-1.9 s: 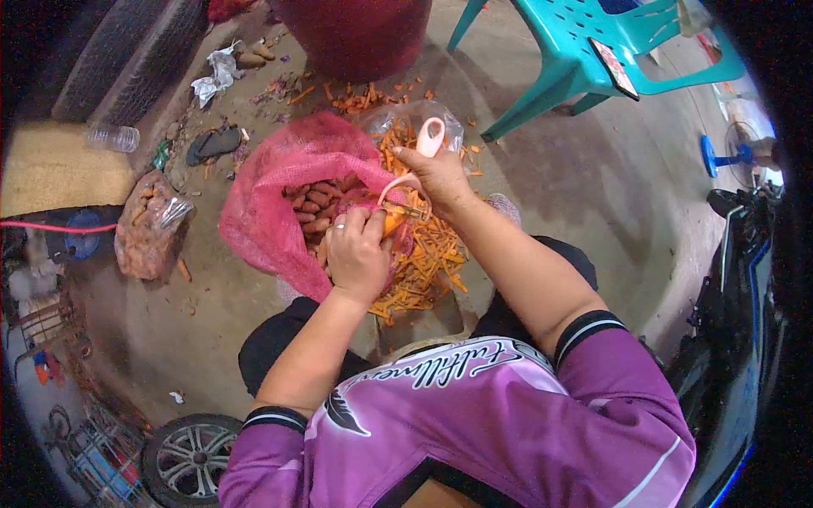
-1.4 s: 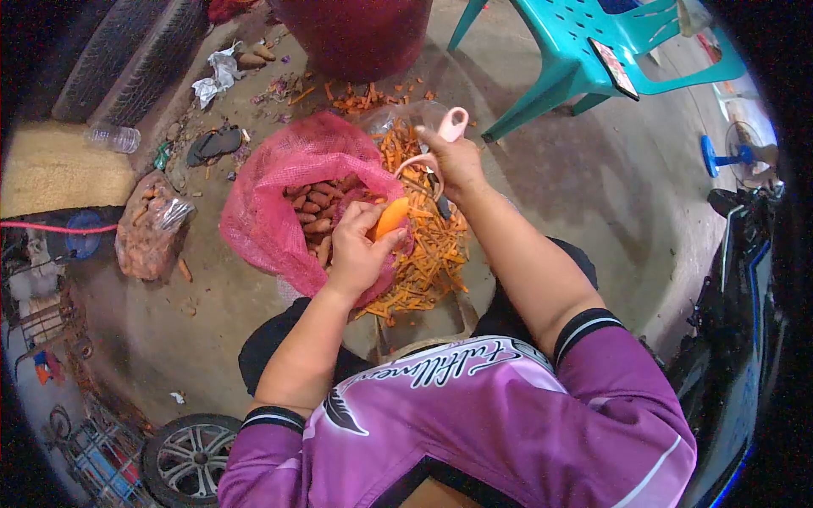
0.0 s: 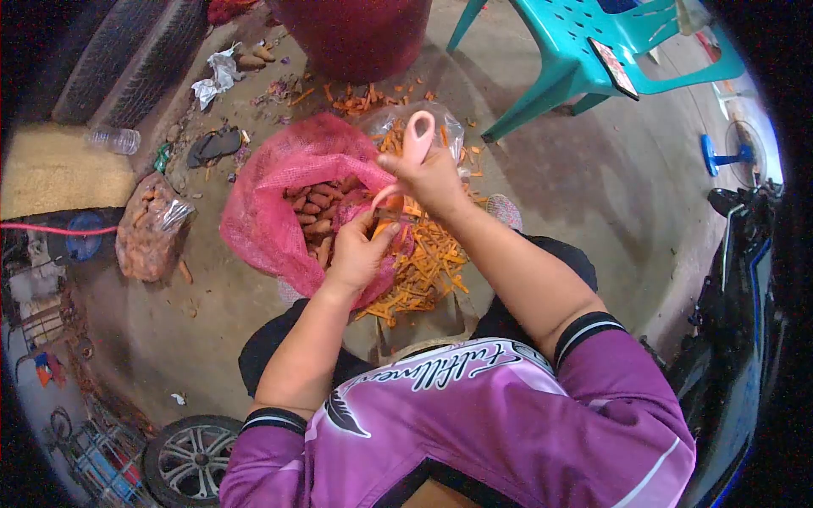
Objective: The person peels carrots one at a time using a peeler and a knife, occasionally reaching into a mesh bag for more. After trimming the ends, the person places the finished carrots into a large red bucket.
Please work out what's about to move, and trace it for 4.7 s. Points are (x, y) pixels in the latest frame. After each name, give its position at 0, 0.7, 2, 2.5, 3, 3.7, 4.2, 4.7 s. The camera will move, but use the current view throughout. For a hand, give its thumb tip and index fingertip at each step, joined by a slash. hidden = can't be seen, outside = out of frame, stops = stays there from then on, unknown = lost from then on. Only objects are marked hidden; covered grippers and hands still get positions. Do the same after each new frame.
pink Y-shaped peeler: (405, 175) (442, 145) (405, 211) stops
large black-handled knife: (437, 196) (437, 196) (432, 162) (365, 208) (350, 230) (384, 182) (375, 190) (435, 184)
carrot: (384, 230) (381, 238) (334, 219) (371, 259) (388, 264) (381, 237) (365, 224) hidden
left hand: (396, 226)/(396, 216) (369, 209)/(397, 211) (349, 228)/(340, 212) (389, 266)/(375, 250) (391, 282)/(384, 253) (395, 255)/(380, 234) (379, 235)/(373, 223) outside
right hand: (381, 159)/(395, 164) (432, 120)/(438, 130) (438, 174)/(448, 175) (392, 279)/(411, 223) (388, 288)/(403, 236) (395, 232)/(414, 218) (388, 232)/(407, 212) (424, 181)/(433, 200)

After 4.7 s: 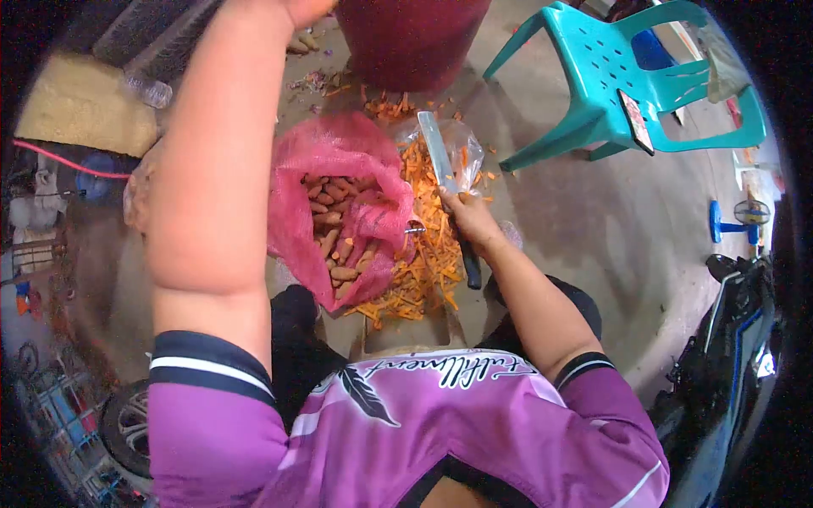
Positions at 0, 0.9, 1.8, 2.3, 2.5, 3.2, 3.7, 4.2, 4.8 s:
pink Y-shaped peeler: (415, 221) hidden (466, 195) (417, 186) (456, 150) (407, 194) (405, 203) (418, 184) (410, 200)
large black-handled knife: (451, 197) (439, 172) stops
carrot: hidden hidden (383, 227) (399, 230) (404, 223) (393, 218) (385, 225) stops
left hand: outside (340, 220)/(331, 211) (372, 211)/(392, 208) (388, 197)/(415, 204) (387, 201)/(414, 211) (379, 197)/(407, 204) (371, 198)/(399, 203) (383, 198)/(408, 204) (379, 199)/(406, 207)
right hand: (442, 192)/(447, 211) (405, 213)/(417, 210) (461, 170)/(457, 181) (412, 172)/(414, 181) (446, 135)/(448, 144) (398, 178)/(402, 190) (390, 192)/(395, 202) (404, 177)/(410, 184) (393, 191)/(401, 197)

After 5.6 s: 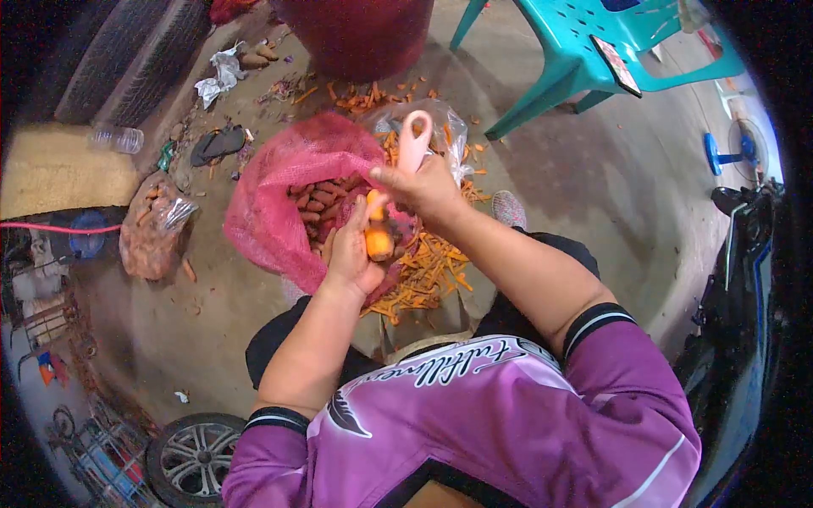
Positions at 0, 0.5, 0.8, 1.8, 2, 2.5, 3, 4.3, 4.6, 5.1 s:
pink Y-shaped peeler: (404, 177) (398, 175) (416, 157) (411, 163) (422, 154) (391, 195) (389, 198) (410, 159) (392, 163) (379, 170)
carrot: (377, 227) (377, 226) (390, 233) (395, 235) (393, 233) (379, 232) (376, 231) (386, 236) (376, 230) (368, 232)
left hand: (360, 197)/(385, 195) (366, 202)/(386, 200) (374, 203)/(403, 207) (384, 211)/(397, 206) (384, 209)/(397, 207) (367, 201)/(393, 202) (360, 198)/(388, 200) (376, 211)/(386, 212) (394, 234)/(388, 228) (378, 238)/(367, 224)
right hand: (374, 179)/(392, 170) (377, 173)/(391, 179) (401, 146)/(408, 154) (395, 148)/(404, 158) (398, 144)/(406, 154) (373, 184)/(387, 191) (369, 194)/(381, 196) (399, 145)/(406, 153) (380, 148)/(390, 161) (368, 161)/(383, 169)

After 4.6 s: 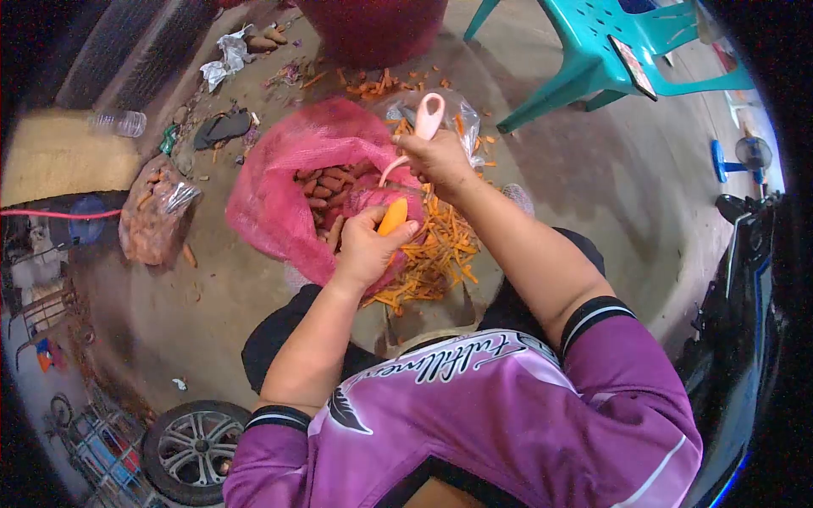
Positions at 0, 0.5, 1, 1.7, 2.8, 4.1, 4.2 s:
pink Y-shaped peeler: (417, 150) (406, 156) (450, 134) (435, 151) (461, 142) (430, 205) (430, 205)
carrot: (391, 218) (383, 220) (396, 202) (402, 211) (397, 183) (373, 193) (382, 196)
left hand: (410, 223)/(404, 217) (393, 227)/(383, 213) (410, 211)/(399, 204) (404, 219)/(399, 199) (418, 191)/(406, 172) (397, 209)/(389, 180) (405, 214)/(396, 182)
right hand: (399, 135)/(408, 148) (386, 147)/(402, 156) (429, 118)/(436, 126) (418, 137)/(428, 146) (438, 125)/(447, 135) (433, 138)/(429, 141) (440, 144)/(432, 142)

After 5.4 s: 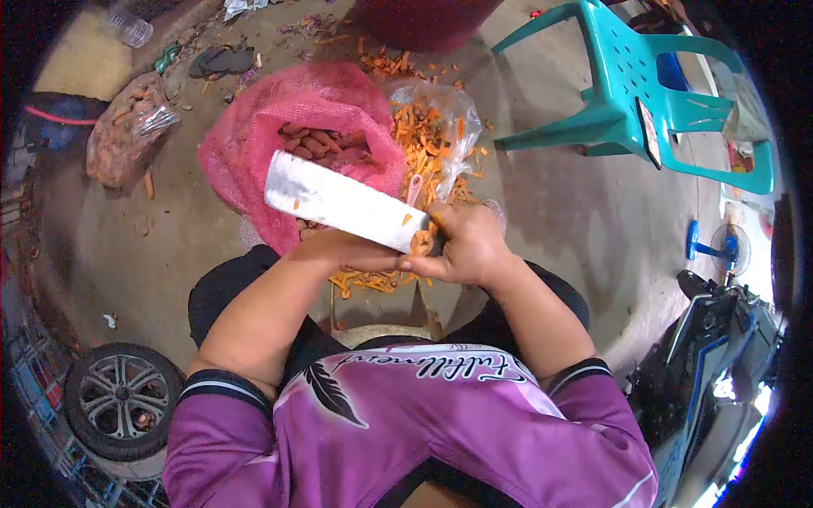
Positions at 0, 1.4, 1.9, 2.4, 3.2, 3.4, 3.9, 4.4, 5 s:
pink Y-shaped peeler: (413, 194) (413, 194) (413, 194) (413, 194) (413, 194) (413, 194) hidden hidden (454, 179)
large black-handled knife: (375, 216) (401, 167) (465, 153) (459, 173) (433, 155) stops
pink mesh bag of carrots: (301, 150) (301, 150) (301, 150) (301, 150) (309, 127) (307, 137) (297, 140) (301, 149) (301, 149)
left hand: (416, 262)/(422, 241) (432, 226)/(429, 207) unknown
right hand: (404, 265)/(434, 221) (418, 222)/(456, 202) (464, 150)/(469, 175) (451, 173)/(462, 180) (416, 181)/(423, 171) (423, 179)/(428, 172) (420, 154)/(420, 149) (404, 172)/(408, 180) (475, 134)/(461, 138)

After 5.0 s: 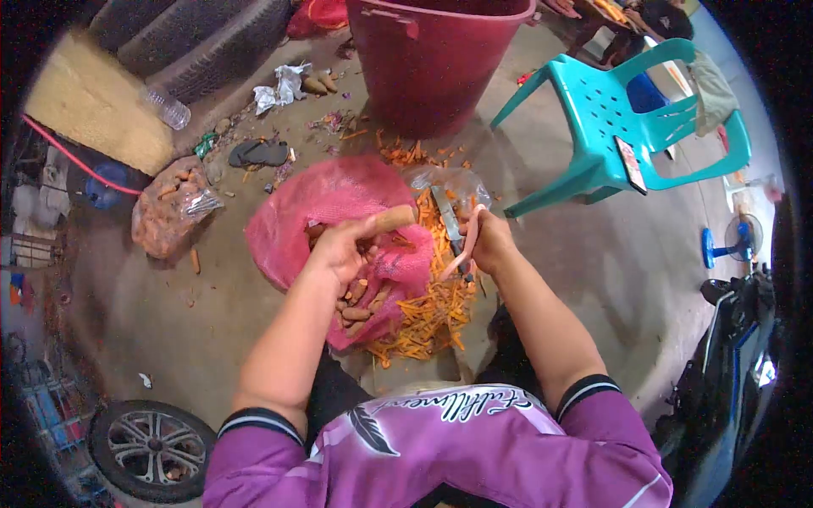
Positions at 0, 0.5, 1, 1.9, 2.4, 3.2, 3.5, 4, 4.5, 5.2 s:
pink Y-shaped peeler: (466, 248) (497, 223) (490, 203) (485, 203) (495, 203) (488, 205) (493, 206) (461, 227) (460, 235) (460, 236)
carrot: (385, 222) (433, 238) (427, 233) (442, 252) (451, 263) (425, 239) (424, 237) (438, 259) stops
left hand: (375, 221)/(379, 220) (433, 254)/(434, 233) (419, 217)/(437, 221) (430, 232)/(451, 244) (438, 238)/(457, 248) (417, 222)/(449, 221) (410, 221)/(438, 225) (432, 236)/(451, 243) (423, 231)/(448, 241) (429, 236)/(448, 242)
right hand: (479, 210)/(470, 215) (515, 188)/(503, 190) (506, 176)/(497, 176) (498, 177)/(496, 183) (500, 178)/(497, 186) (497, 183)/(494, 187) (500, 182)/(490, 187) (459, 208)/(464, 209) (453, 214)/(455, 216) (450, 219)/(451, 223)

